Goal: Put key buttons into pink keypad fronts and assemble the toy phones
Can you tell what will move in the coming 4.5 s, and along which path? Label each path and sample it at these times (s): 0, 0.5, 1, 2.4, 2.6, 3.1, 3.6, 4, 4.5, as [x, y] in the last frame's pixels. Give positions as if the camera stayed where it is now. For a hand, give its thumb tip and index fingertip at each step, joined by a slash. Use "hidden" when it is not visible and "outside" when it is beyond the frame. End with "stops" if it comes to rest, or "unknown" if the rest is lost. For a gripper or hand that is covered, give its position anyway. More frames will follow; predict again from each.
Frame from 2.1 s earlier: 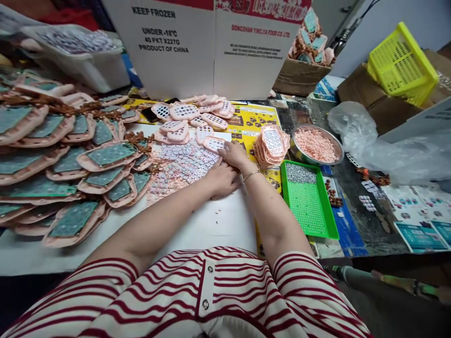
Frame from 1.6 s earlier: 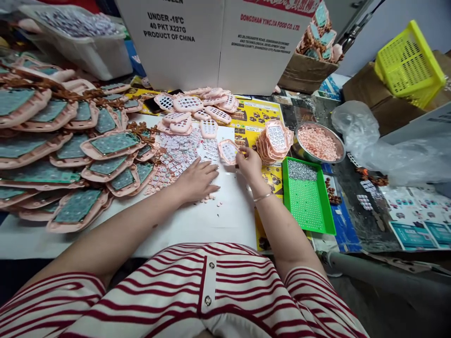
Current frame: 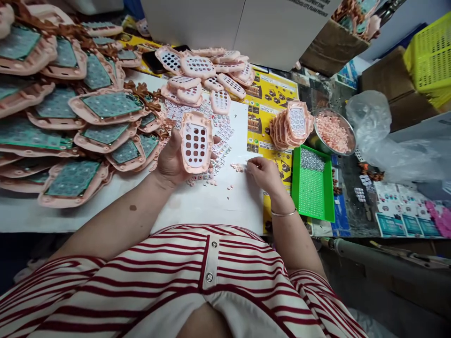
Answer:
pink keypad front: [197, 144] [195, 140] [210, 155] [215, 171] [215, 170] [215, 160] [215, 159] [212, 165] [197, 153]
small pink button strip: [238, 167] [234, 162] [232, 157] [229, 167] [228, 167] [227, 164] [226, 162] [239, 160] [238, 167]
left hand: [177, 120]/[209, 125] [178, 118]/[206, 124] [207, 151]/[209, 124] [219, 164]/[221, 162] [220, 163]/[220, 161] [220, 165]/[219, 160] [222, 166]/[220, 161] [218, 157]/[217, 151] [201, 144]/[192, 109]
right hand: [248, 163]/[245, 163] [237, 162]/[236, 154] [238, 158]/[240, 147] [236, 167]/[231, 168] [236, 171]/[226, 168] [231, 165]/[234, 159] [225, 166]/[228, 168] [239, 158]/[241, 160] [243, 168]/[244, 162]

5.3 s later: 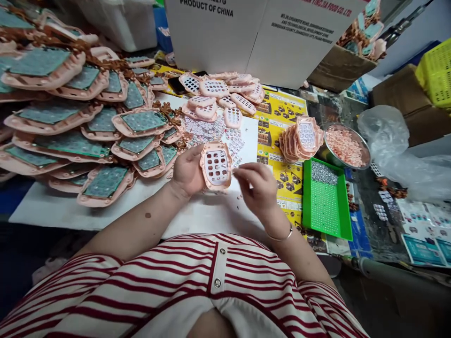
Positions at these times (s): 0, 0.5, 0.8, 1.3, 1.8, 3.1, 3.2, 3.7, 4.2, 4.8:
pink keypad front: [216, 166] [215, 170] [212, 170] [205, 163] [200, 156] [209, 164] [209, 164] [213, 165] [264, 145] [268, 147]
white key button sheet: hidden hidden hidden hidden [235, 160] [211, 161] [210, 163] [215, 159] [265, 145] hidden
left hand: [206, 143]/[225, 145] [205, 142]/[229, 144] [200, 140]/[225, 141] [187, 131]/[217, 142] [175, 123]/[215, 136] [193, 134]/[229, 141] [193, 134]/[228, 142] [200, 140]/[227, 145] [191, 133]/[222, 138] [188, 127]/[216, 135]
right hand: [239, 174]/[233, 171] [225, 187]/[217, 184] [213, 198]/[211, 187] [221, 183]/[216, 171] [234, 164]/[239, 158] [220, 176]/[211, 168] [220, 181]/[210, 169] [202, 194]/[205, 166] [261, 162]/[260, 155] [231, 118]/[241, 112]

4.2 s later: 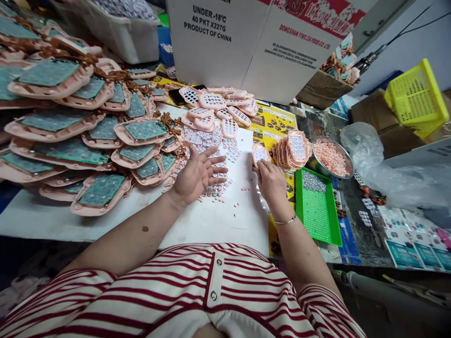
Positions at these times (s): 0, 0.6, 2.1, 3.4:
pink keypad front: [229, 128] [229, 120] [213, 153] [204, 164]
left hand: [191, 142]/[220, 147] [189, 136]/[215, 144] [218, 173]/[222, 150] [170, 137]/[218, 148]
right hand: [256, 170]/[255, 163] [228, 127]/[236, 122] [207, 182]/[199, 167] [239, 172]/[233, 165]

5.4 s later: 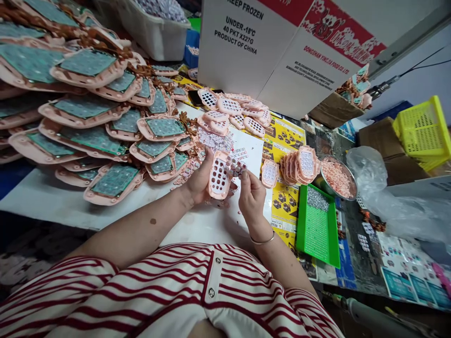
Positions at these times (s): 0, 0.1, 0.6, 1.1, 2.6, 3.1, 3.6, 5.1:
pink keypad front: hidden [221, 176] [218, 173] [199, 153] [217, 169] [246, 165] [270, 170] [272, 173]
white key button sheet: [235, 167] [228, 170] [219, 169] [198, 151] [217, 168] [246, 165] [270, 169] [272, 172]
right hand: [243, 173]/[233, 172] [236, 179]/[228, 171] [213, 193]/[217, 172] [234, 175]/[230, 171] [220, 193]/[211, 189] [247, 191]/[241, 182] [263, 178]/[259, 177] [258, 159]/[256, 165]

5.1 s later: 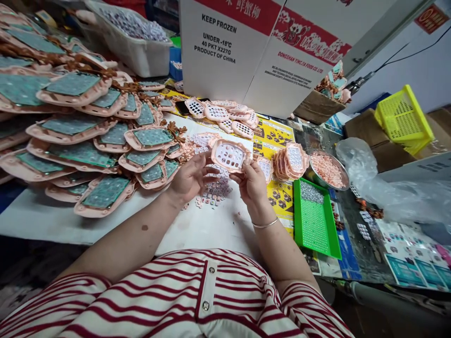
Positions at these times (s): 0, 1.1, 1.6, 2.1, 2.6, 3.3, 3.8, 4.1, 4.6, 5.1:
pink keypad front: [230, 156] [193, 156] [211, 173] [222, 193] [221, 191] [216, 188] [195, 159] [187, 151] [187, 152] [181, 144]
pink keypad front: hidden [235, 155] [235, 155] [235, 155] [235, 155] [235, 155] [235, 155] [226, 153] [229, 159] [229, 159]
white key button sheet: hidden hidden [236, 178] [227, 187] [220, 189] [216, 184] [194, 158] [187, 150] [187, 152] [181, 145]
left hand: [208, 155]/[213, 152] [178, 135]/[207, 143] [205, 158]/[219, 157] [217, 180]/[229, 183] [216, 180]/[226, 179] [214, 175]/[226, 166] [182, 141]/[201, 136] [169, 136]/[195, 126] [164, 138]/[190, 123] [154, 134]/[182, 118]
right hand: [244, 157]/[244, 163] [231, 174]/[226, 169] [243, 176]/[244, 175] [237, 192]/[230, 188] [231, 202]/[221, 188] [208, 217]/[215, 185] [239, 166]/[242, 155] [228, 169]/[228, 156] [215, 204]/[213, 196] [195, 205]/[197, 206]

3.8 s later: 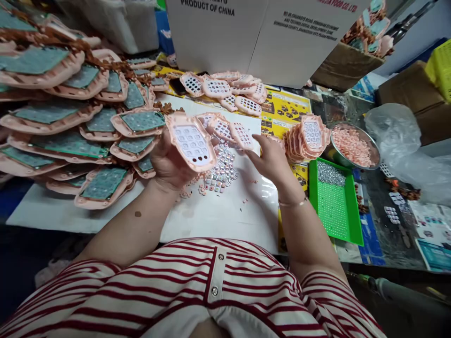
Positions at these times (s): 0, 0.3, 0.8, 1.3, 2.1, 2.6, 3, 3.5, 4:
pink keypad front: [192, 143] [182, 136] [183, 138] [172, 129] [206, 160] [215, 162] [278, 151] [274, 152] [274, 152]
pink keypad front: [241, 135] [230, 135] [234, 142] [234, 142] [234, 142] [234, 142] [234, 142] [233, 137] [231, 154]
white key button sheet: [191, 142] [181, 135] [183, 138] [172, 130] [206, 158] [215, 161] [279, 149] [274, 152] [274, 152]
left hand: [170, 121]/[196, 115] [157, 117]/[187, 103] [153, 120]/[181, 100] [141, 116]/[171, 94] [191, 149]/[222, 137] [194, 142]/[229, 146] [199, 142]/[225, 140] [190, 128]/[211, 131] [197, 129]/[219, 139]
right hand: [245, 149]/[248, 136] [234, 154]/[233, 139] [221, 192]/[219, 184] [199, 193]/[202, 195] [205, 198]/[208, 180] [229, 188]/[221, 181] [280, 164]/[273, 162] [237, 152]/[239, 138] [254, 153]/[246, 146]

